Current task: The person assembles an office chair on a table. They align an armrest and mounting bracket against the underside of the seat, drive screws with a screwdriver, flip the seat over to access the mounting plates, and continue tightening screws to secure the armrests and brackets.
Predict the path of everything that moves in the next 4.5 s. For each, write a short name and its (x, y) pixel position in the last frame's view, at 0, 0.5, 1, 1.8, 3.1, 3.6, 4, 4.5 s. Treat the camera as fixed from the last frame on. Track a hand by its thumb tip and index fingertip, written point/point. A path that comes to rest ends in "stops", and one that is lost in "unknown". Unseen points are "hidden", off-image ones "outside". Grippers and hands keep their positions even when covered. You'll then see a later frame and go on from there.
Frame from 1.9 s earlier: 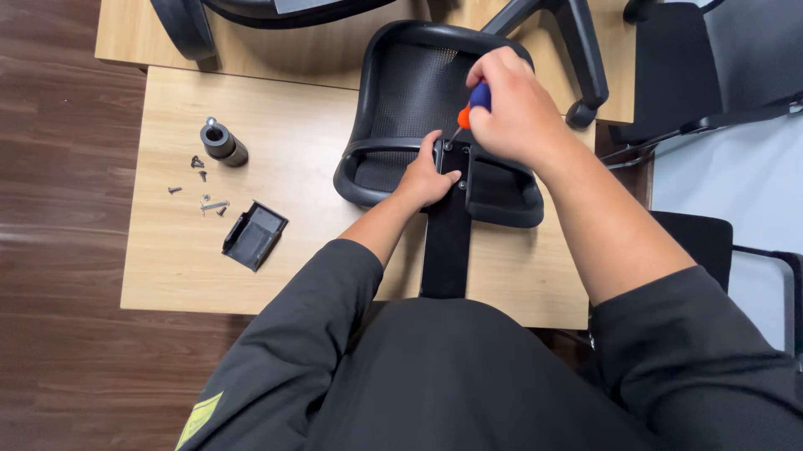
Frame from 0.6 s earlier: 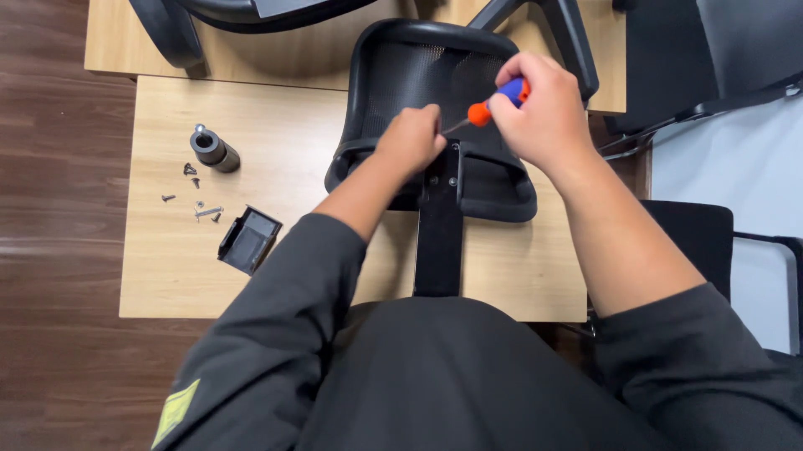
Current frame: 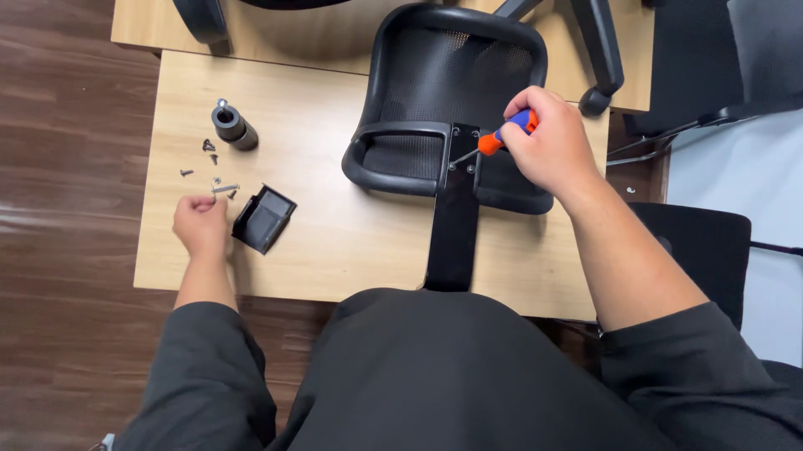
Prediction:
orange and blue screwdriver: (494, 140) (478, 144) (465, 150) (470, 153) (475, 154) (470, 169) (465, 159) (466, 157)
small metal screw: (215, 199) (227, 198) (227, 211) stops
left hand: (225, 200)/(213, 203) (230, 206)/(221, 208) (434, 178)/(411, 149) (454, 176)/(447, 167) (451, 184)/(442, 175) stops
right hand: (510, 127)/(513, 117) (476, 133)/(490, 115) (468, 140)/(480, 122) (460, 143)/(485, 126) (469, 153)/(467, 133) (468, 129)/(493, 129) (470, 157)/(467, 125) (470, 159)/(466, 121)

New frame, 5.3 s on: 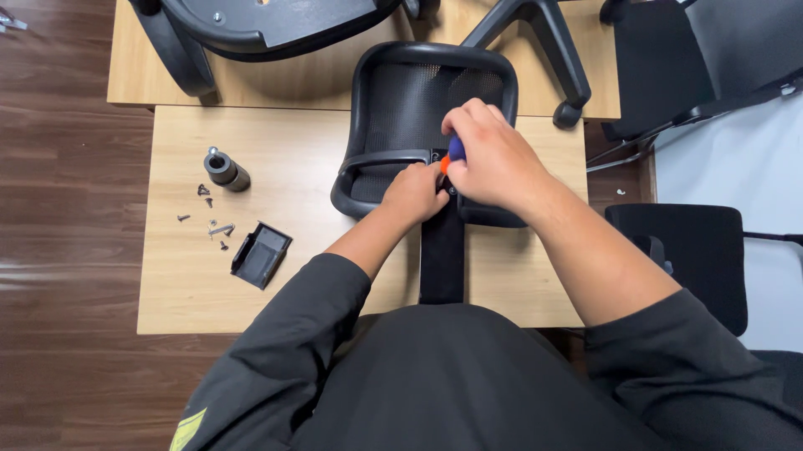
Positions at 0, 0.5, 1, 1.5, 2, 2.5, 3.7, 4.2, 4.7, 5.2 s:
orange and blue screwdriver: (450, 158) (462, 151) (486, 161) (482, 156) (482, 157) (483, 158) (466, 163) stops
small metal screw: hidden hidden (300, 174) (211, 232) hidden hidden hidden hidden hidden hidden
left hand: (444, 193)/(437, 182) (442, 181)/(431, 175) (299, 172)/(291, 169) (217, 232)/(205, 237) (205, 205)/(192, 203) (448, 196)/(419, 181) (446, 194)/(431, 180) stops
right hand: (457, 154)/(451, 130) (462, 149)/(469, 131) (496, 150)/(499, 138) (492, 141)/(498, 134) (494, 142)/(500, 134) (496, 143)/(500, 136) (462, 148)/(491, 150) (467, 149)/(471, 137) (469, 150)/(470, 134) (480, 157)/(467, 129)

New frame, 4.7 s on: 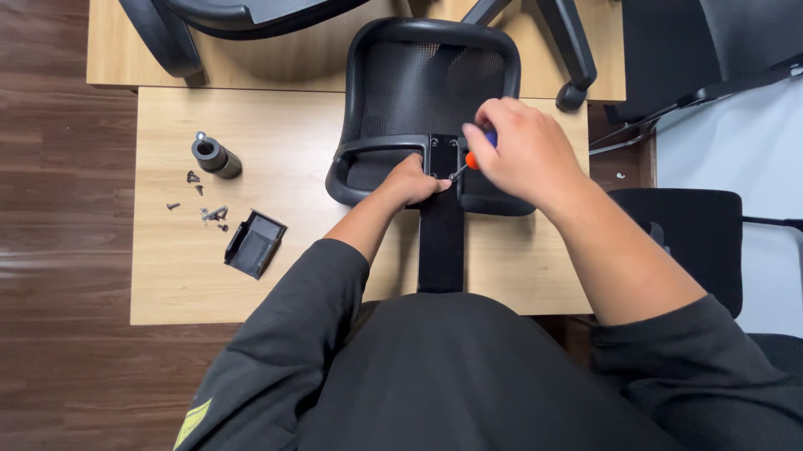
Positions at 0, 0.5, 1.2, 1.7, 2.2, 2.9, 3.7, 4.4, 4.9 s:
orange and blue screwdriver: (474, 157) (476, 156) (478, 162) (486, 153) (519, 146) (529, 146) (507, 165) (502, 175) (500, 184)
small metal screw: (452, 177) (451, 178) (450, 179) hidden hidden hidden (220, 218) hidden hidden
left hand: (448, 184)/(429, 167) (447, 186)/(426, 167) (445, 186)/(426, 168) (452, 182)/(451, 171) (470, 176)/(445, 181) (451, 173)/(445, 169) (216, 214)/(212, 222) (242, 208)/(178, 199) (226, 189)/(193, 172)
right hand: (473, 145)/(475, 127) (485, 152)/(471, 122) (471, 140)/(486, 118) (492, 148)/(491, 128) (532, 132)/(539, 118) (534, 130)/(546, 111) (515, 133)/(520, 124) (508, 142)/(513, 136) (508, 148)/(513, 142)

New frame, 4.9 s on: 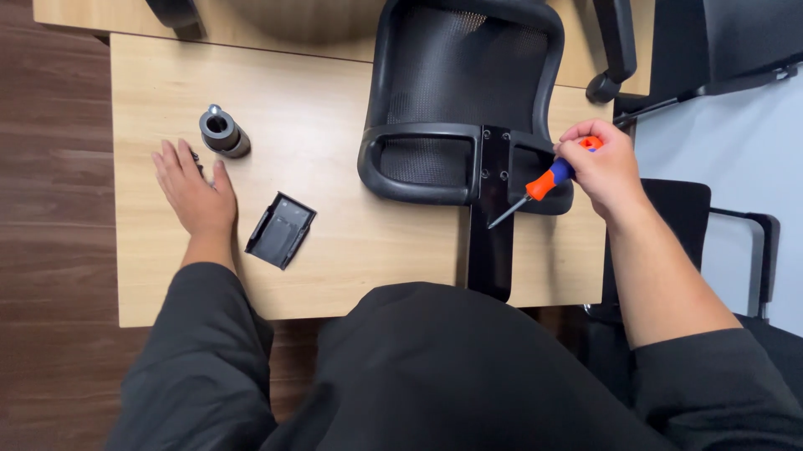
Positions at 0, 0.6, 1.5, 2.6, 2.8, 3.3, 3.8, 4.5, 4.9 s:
orange and blue screwdriver: (545, 184) (546, 183) (575, 169) (587, 179) (602, 188) (620, 215) (575, 195) (588, 204) (591, 203)
black mesh backrest: (465, 103) (465, 103) (465, 103) (501, 130) (514, 135) (535, 154) (521, 135) (516, 129) (517, 125)
black L-shaped metal bracket: (491, 227) (491, 227) (491, 227) (481, 262) (438, 255) (313, 236) (169, 254) (150, 193) (155, 191)
bunch of loose screws: (198, 167) (186, 146) stops
left hand: (221, 164)/(181, 142) (236, 178)/(201, 156) (394, 198)/(374, 174) (486, 249)/(455, 168) (445, 230)/(405, 140) (329, 174)/(277, 105) (146, 186)/(141, 148) (132, 113)/(126, 108) (140, 114)/(138, 104)
right hand: (559, 147)/(564, 142) (560, 145)/(565, 138) (603, 136)/(606, 138) (519, 182)/(519, 163) (532, 187)/(531, 170) (550, 206)/(552, 188) (543, 197)/(548, 176) stops

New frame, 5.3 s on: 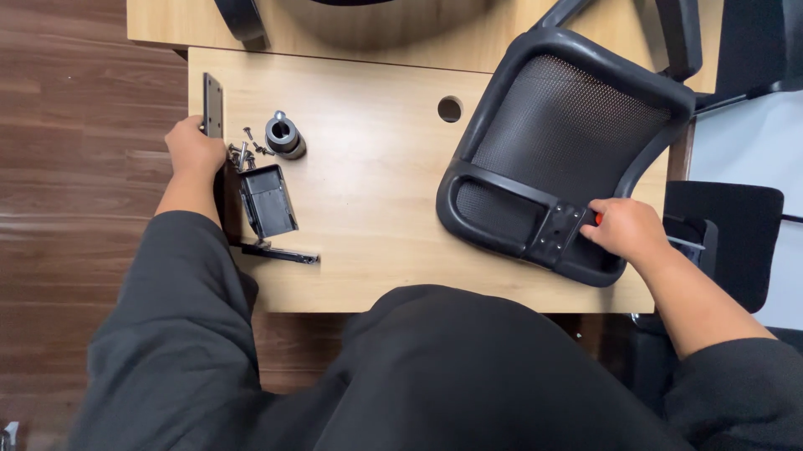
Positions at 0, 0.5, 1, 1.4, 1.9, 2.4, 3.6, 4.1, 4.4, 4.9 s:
orange and blue screwdriver: (640, 232) (640, 248) (632, 247) (747, 214) (660, 124) (558, 91) hidden hidden hidden hidden
black mesh backrest: (565, 155) (558, 180) (557, 203) (645, 185) (567, 112) (487, 94) hidden hidden outside outside
black L-shaped metal bracket: (226, 210) (195, 223) stops
black chair seat with armrests: (360, 5) (360, 5) outside outside outside outside outside (541, 68) (535, 115) (536, 153)
left hand: (215, 141)/(213, 126) outside/(315, 11) outside outside outside outside (476, 122)/(457, 117) (462, 218)/(445, 219) (459, 260)/(449, 262) (464, 279)/(458, 274)
right hand: (584, 230)/(593, 208) (576, 239)/(574, 219) (567, 246)/(565, 230) (647, 223)/(643, 199) (576, 143)/(578, 130) (505, 89)/(502, 83) (531, 135)/(532, 113) (553, 203)/(551, 186) (582, 244)/(578, 227) (590, 292)/(582, 278)

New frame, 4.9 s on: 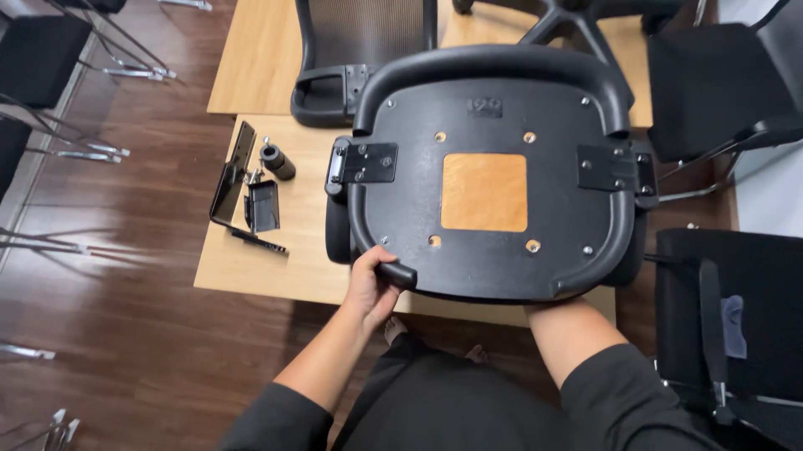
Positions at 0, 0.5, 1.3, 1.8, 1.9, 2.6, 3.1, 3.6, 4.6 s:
orange and blue screwdriver: hidden hidden (692, 249) (714, 203) (716, 199) (709, 184) (699, 185) (693, 176) (675, 182)
black chair seat with armrests: (484, 183) (491, 207) (446, 191) (478, 207) stops
left hand: (390, 254)/(389, 253) (392, 269)/(402, 272) (357, 245)/(322, 253) (572, 211)/(580, 151) (585, 218)/(590, 160) (585, 205)/(586, 151) (558, 112)/(547, 69) stops
right hand: (552, 308)/(547, 298) (521, 269)/(518, 265) (729, 213)/(737, 210) (745, 179)/(770, 175) (750, 169)/(777, 165) (731, 159)/(752, 157) (725, 160)/(745, 156) (712, 150)/(733, 157) (678, 157)/(705, 159)

